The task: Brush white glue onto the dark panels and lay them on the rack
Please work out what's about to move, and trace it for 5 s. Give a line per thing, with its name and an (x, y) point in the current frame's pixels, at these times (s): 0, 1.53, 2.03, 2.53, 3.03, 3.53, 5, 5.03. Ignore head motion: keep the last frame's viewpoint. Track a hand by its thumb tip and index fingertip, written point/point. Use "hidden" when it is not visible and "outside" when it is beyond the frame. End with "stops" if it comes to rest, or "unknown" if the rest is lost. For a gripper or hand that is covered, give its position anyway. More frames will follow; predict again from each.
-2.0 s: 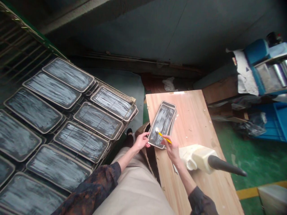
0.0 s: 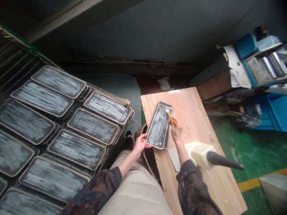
yellow-handled glue brush: (172, 118) (190, 151) (197, 156) (189, 153) (181, 151) (186, 155) (199, 183) (199, 184)
dark rounded panel with tan border: (160, 126) (164, 129) (166, 126) (80, 145) (73, 156) stops
left hand: (149, 140)/(148, 135) (156, 146)/(156, 138) (154, 141)/(156, 127) (84, 171)/(80, 161) (84, 178)/(77, 174) (96, 178)/(93, 180) (153, 147)/(149, 147) (153, 147)/(149, 147)
right hand: (172, 121)/(170, 118) (195, 157)/(193, 152) (200, 162)/(201, 155) unknown

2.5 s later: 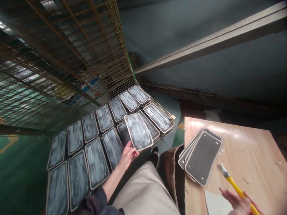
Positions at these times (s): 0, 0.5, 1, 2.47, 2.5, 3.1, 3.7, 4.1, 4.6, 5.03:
yellow-handled glue brush: (243, 199) (229, 188) (239, 201) outside outside outside outside outside outside (231, 189)
dark rounded panel with tan border: (138, 131) (130, 137) stops
left hand: (137, 148)/(135, 141) (131, 155)/(127, 150) (135, 162)/(133, 162) (188, 170)/(183, 168) (188, 170)/(183, 168) (188, 170)/(183, 169) (187, 172)/(182, 171) (186, 171)/(180, 171) (190, 176)/(186, 177) (191, 170)/(186, 171)

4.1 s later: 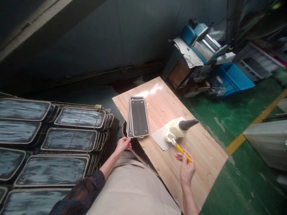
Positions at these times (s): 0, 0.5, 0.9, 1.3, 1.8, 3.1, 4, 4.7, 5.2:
yellow-handled glue brush: (182, 150) (171, 152) (150, 125) (147, 114) (142, 103) (137, 113) (133, 127) (137, 103) (137, 108)
left hand: (132, 137)/(130, 141) (135, 139)/(135, 141) (136, 133)/(133, 137) (132, 128)/(130, 133) (130, 130)/(127, 134) stops
right hand: (184, 155)/(183, 152) (170, 159)/(168, 154) (151, 129)/(150, 125) (148, 119)/(147, 116) (142, 106)/(142, 104) (138, 113)/(138, 113) (135, 127)/(134, 128) (137, 104)/(137, 104) (137, 110)/(137, 111)

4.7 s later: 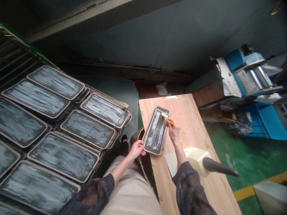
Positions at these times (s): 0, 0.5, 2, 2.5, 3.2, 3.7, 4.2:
yellow-handled glue brush: (168, 119) (168, 127) (175, 124) (171, 149) (164, 142) (168, 140) (169, 121)
right hand: (169, 122)/(167, 120) (168, 130)/(166, 128) (176, 126)/(173, 125) (175, 149)/(172, 149) (167, 143)/(164, 141) (173, 140)/(169, 139) (173, 122)/(169, 122)

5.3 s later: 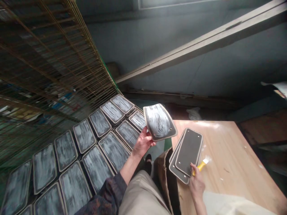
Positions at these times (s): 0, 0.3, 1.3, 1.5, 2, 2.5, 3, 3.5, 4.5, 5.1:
yellow-handled glue brush: (200, 167) (201, 167) (203, 166) (201, 157) (202, 143) (197, 153) (193, 176) (197, 148) (189, 142) (187, 168)
dark rounded panel with tan border: (159, 122) (131, 136) stops
left hand: (152, 137)/(151, 127) (135, 151)/(132, 146) (179, 166)/(176, 164) (180, 166)/(176, 164) (180, 164)/(174, 162) (178, 164)/(175, 162) stops
right hand: (193, 171)/(191, 165) (192, 169)/(192, 165) (197, 171)/(195, 164) (199, 165)/(197, 158) (201, 146)/(201, 142) (196, 156)/(194, 152) (194, 180)/(191, 175) (201, 149)/(198, 149) (190, 144)/(187, 143) (194, 167)/(189, 168)

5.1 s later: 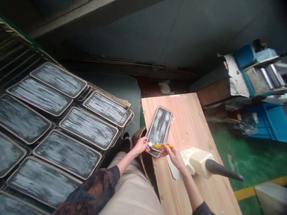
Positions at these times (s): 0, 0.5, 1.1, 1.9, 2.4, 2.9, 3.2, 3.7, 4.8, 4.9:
yellow-handled glue brush: (160, 146) (174, 116) (170, 123) (161, 154) (173, 146) (170, 142) (162, 139) (163, 149) (176, 120) (175, 116)
right hand: (166, 145)/(162, 145) (175, 117)/(173, 115) (174, 125)/(171, 124) (165, 159)/(162, 155) (177, 149)/(174, 146) (174, 144)/(170, 142) (168, 139)/(164, 138) (170, 148)/(166, 147) (180, 123)/(175, 121) (178, 120)/(174, 118)

